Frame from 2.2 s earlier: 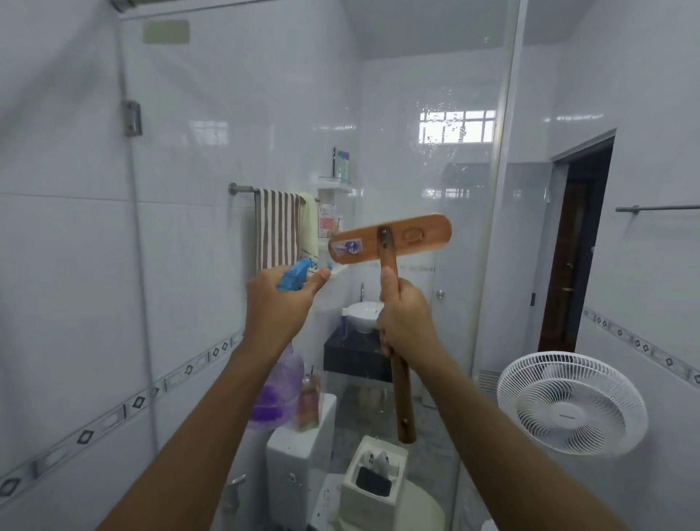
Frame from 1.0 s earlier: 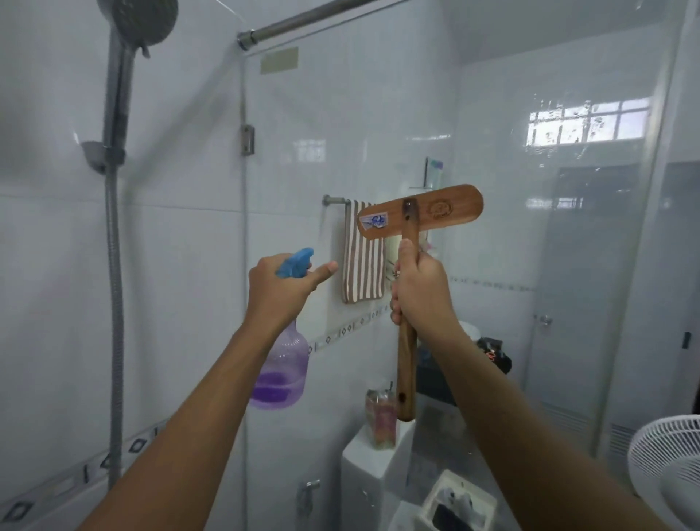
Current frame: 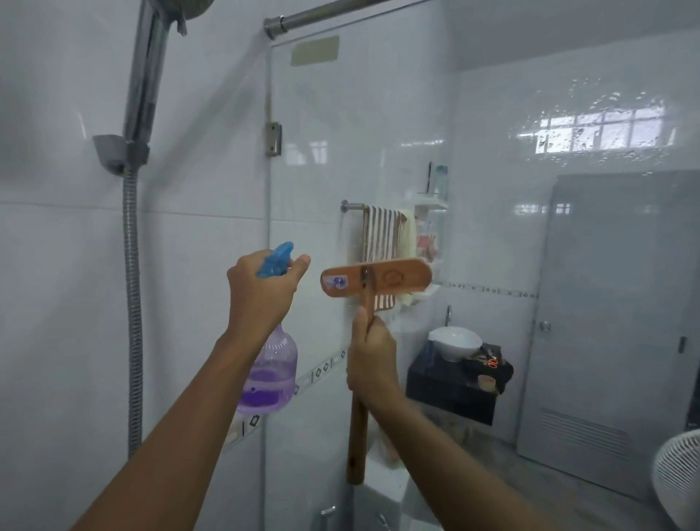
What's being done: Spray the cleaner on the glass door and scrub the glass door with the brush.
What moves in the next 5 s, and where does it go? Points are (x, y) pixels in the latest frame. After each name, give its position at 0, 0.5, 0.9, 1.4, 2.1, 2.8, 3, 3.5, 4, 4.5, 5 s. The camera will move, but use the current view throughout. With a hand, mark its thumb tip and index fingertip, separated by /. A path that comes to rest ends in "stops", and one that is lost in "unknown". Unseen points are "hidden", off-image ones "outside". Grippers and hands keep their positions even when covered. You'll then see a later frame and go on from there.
purple spray bottle with blue nozzle: (270, 361) (231, 369) (229, 379) (248, 379) (329, 380) (379, 374) (376, 374) (379, 387) (390, 398) (440, 497) outside
wooden scrub brush: (367, 296) (327, 297) (316, 198) (350, 218) (470, 185) (492, 205) (492, 204) (479, 293) (551, 198) (631, 249) (601, 387)
glass shower door: (470, 274) (447, 273) (443, 278) (453, 283) (477, 289) (461, 287) (461, 287) (458, 291) (452, 292) (462, 329) (478, 362)
left hand: (305, 251)/(294, 267) (265, 258)/(256, 277) (262, 269)/(256, 285) (283, 276)/(273, 295) (370, 277)/(361, 288) (434, 259)/(413, 263) (440, 255)/(413, 254) (415, 263)/(404, 269) (432, 277)/(420, 283) (503, 383)/(489, 387) (530, 446)/(495, 447)
right hand: (356, 310)/(344, 334) (320, 308)/(309, 330) (313, 200)/(304, 230) (344, 223)/(334, 254) (466, 194)/(450, 229) (494, 212)/(475, 250) (494, 211)/(472, 247) (477, 310)/(458, 336) (549, 209)/(530, 254) (630, 262)/(607, 305) (602, 409)/(577, 433)

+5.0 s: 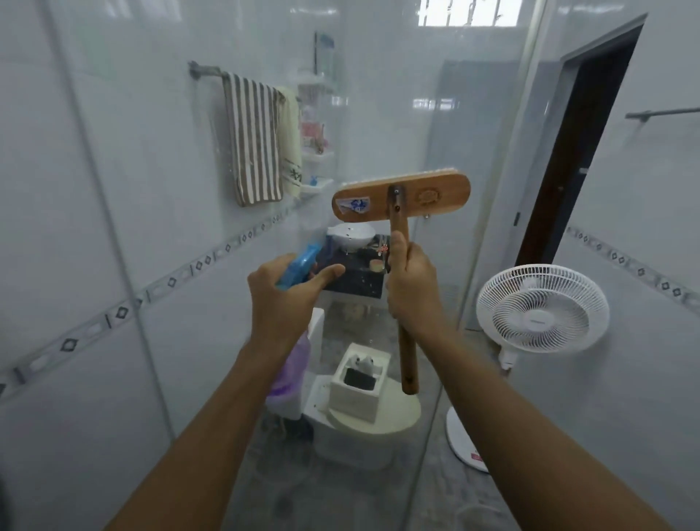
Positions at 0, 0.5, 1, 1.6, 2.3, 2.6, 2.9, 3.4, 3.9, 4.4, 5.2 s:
purple spray bottle with blue nozzle: (292, 363) (309, 361) (312, 360) (305, 359) (312, 357) (306, 358) (309, 350) (316, 362) (309, 353) (235, 356) (208, 354)
wooden scrub brush: (398, 216) (401, 217) (388, 211) (412, 222) (416, 191) (407, 188) (416, 208) (436, 178) (404, 216) (353, 191) (300, 123)
left hand: (341, 266)/(318, 274) (354, 255)/(329, 267) (352, 257)/(330, 265) (338, 254)/(323, 262) (343, 247)/(336, 265) (354, 244)/(340, 258) (348, 237)/(334, 253) (345, 241)/(338, 248) (334, 237)/(328, 246) (268, 240)/(258, 250) (249, 233)/(235, 239)
right hand: (396, 232)/(381, 255) (399, 235)/(383, 259) (383, 228)/(366, 256) (407, 237)/(390, 267) (418, 195)/(402, 226) (408, 189)/(393, 224) (413, 217)/(393, 244) (431, 184)/(412, 218) (399, 218)/(383, 253) (352, 195)/(338, 232) (300, 126)/(291, 169)

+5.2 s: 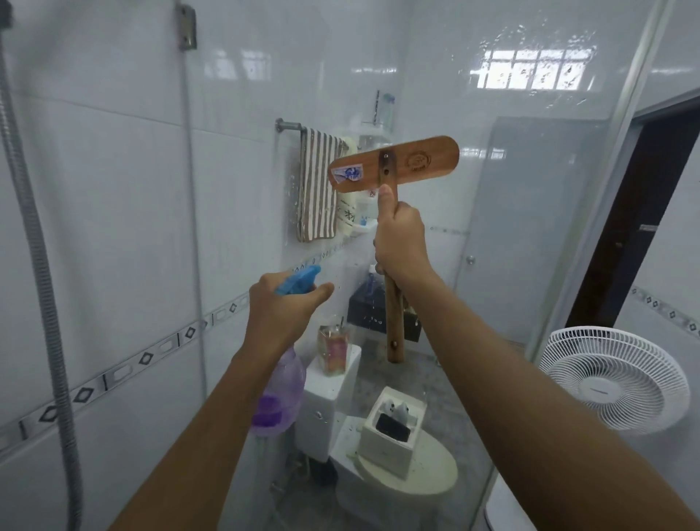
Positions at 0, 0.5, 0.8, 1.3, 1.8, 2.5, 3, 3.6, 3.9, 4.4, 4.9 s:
purple spray bottle with blue nozzle: (280, 389) (273, 399) (276, 395) (279, 397) (278, 407) (343, 400) (359, 427) (421, 436) (391, 442) (314, 407) (254, 386)
wooden scrub brush: (387, 183) (355, 302) (358, 229) (364, 197) (388, 273) (471, 212) (437, 361) (501, 368) (523, 309) (463, 239) (368, 201)
glass shower door: (383, 246) (388, 256) (385, 256) (390, 257) (391, 259) (388, 250) (380, 260) (375, 261) (377, 254) stops
left hand: (329, 277)/(313, 281) (308, 291)/(298, 299) (305, 285)/(297, 294) (311, 291)/(302, 295) (315, 301)/(307, 309) (394, 289)/(372, 300) (398, 311)/(382, 326) (456, 325)/(441, 333) (430, 330)/(419, 346) (357, 298)/(335, 310) (306, 288)/(284, 300)
right hand: (387, 186)/(372, 221) (347, 305)/(334, 327) (350, 235)/(339, 269) (357, 202)/(345, 237) (384, 280)/(371, 309) (468, 213)/(463, 254) (436, 370)/(417, 381) (501, 377)/(477, 392) (519, 313)/(504, 345) (463, 239)/(447, 269) (368, 199)/(358, 227)

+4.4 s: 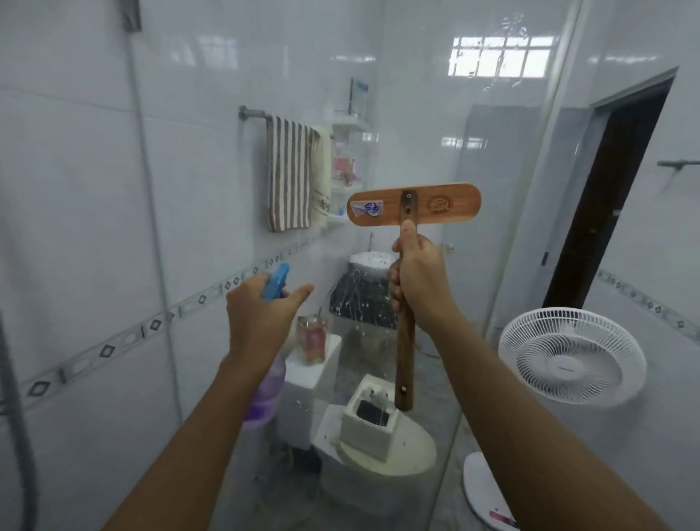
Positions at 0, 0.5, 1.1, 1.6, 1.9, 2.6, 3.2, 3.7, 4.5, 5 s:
purple spray bottle with blue nozzle: (267, 389) (208, 371) (179, 368) (159, 374) (158, 367) (145, 358) (129, 353) (106, 368) (116, 357) (145, 360)
wooden scrub brush: (409, 221) (317, 185) (274, 313) (260, 314) (249, 192) (239, 168) (215, 162) (208, 313) (194, 197) (235, 157)
glass shower door: (334, 241) (334, 241) (350, 238) (336, 234) (311, 229) (295, 219) (295, 219) (308, 233) (281, 221) (304, 226)
left hand: (310, 282)/(289, 295) (260, 274)/(239, 286) (217, 274)/(203, 280) (191, 277)/(180, 289) (189, 274)/(178, 284) (194, 265)/(179, 276) (164, 251)/(153, 267) (139, 271)/(130, 284) (149, 264)/(141, 272) (202, 271)/(190, 282)
right hand: (409, 221)/(395, 251) (316, 183)/(309, 212) (263, 315)/(264, 321) (250, 315)/(248, 327) (243, 192)/(237, 216) (236, 167)/(233, 195) (210, 160)/(206, 186) (202, 316)/(195, 333) (186, 199)/(186, 221) (231, 157)/(228, 181)

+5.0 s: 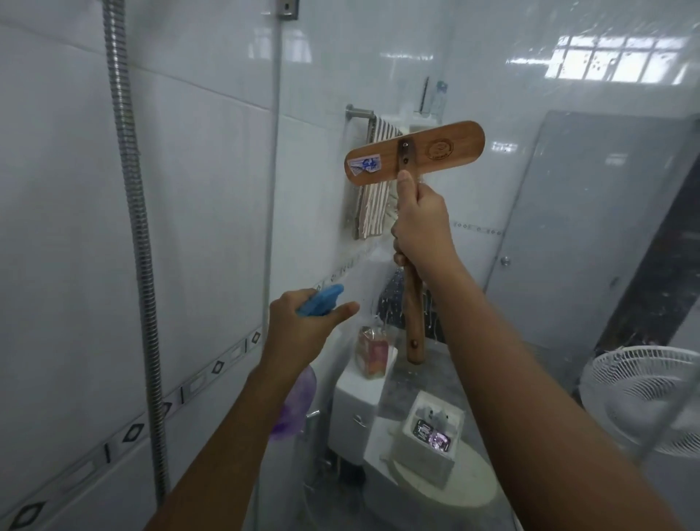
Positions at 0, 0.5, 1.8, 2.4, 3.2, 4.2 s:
purple spray bottle with blue nozzle: (295, 400) (299, 395) (431, 354) (417, 415) outside outside
wooden scrub brush: (407, 171) (385, 324) (593, 149) (502, 263) outside outside
left hand: (356, 299)/(333, 308) (337, 285)/(321, 295) (491, 231)/(465, 236) (432, 296)/(422, 309) outside outside
right hand: (405, 170)/(390, 197) (379, 327)/(366, 339) (596, 142)/(566, 188) (496, 265)/(472, 285) outside outside

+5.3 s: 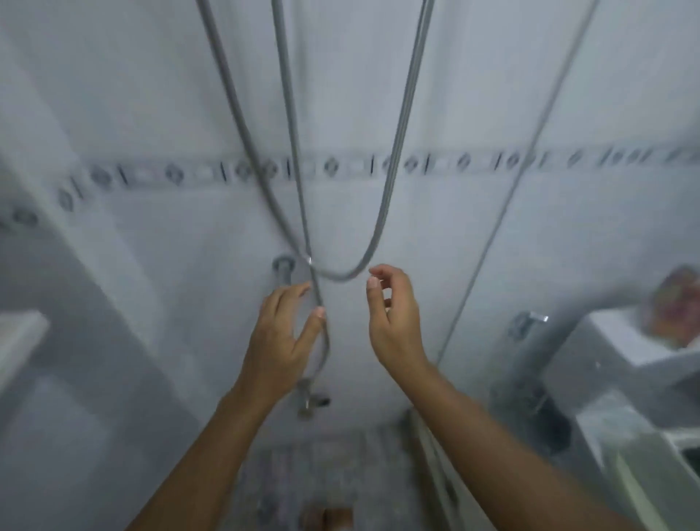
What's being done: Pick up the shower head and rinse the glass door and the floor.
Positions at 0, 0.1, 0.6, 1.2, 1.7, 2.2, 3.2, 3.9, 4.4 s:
chrome shower head with hose: hidden hidden hidden hidden hidden outside (377, 213) (389, 211) (437, 200)
chrome faucet lever: (284, 274) hidden hidden hidden hidden hidden (285, 297) stops
left hand: (316, 310)/(309, 288) (329, 215)/(320, 194) outside outside outside outside/(363, 115) (291, 320)/(298, 342) (296, 320)/(310, 337) (329, 309)/(334, 346)
right hand: (372, 281)/(370, 272) (407, 171)/(402, 164) outside outside unknown

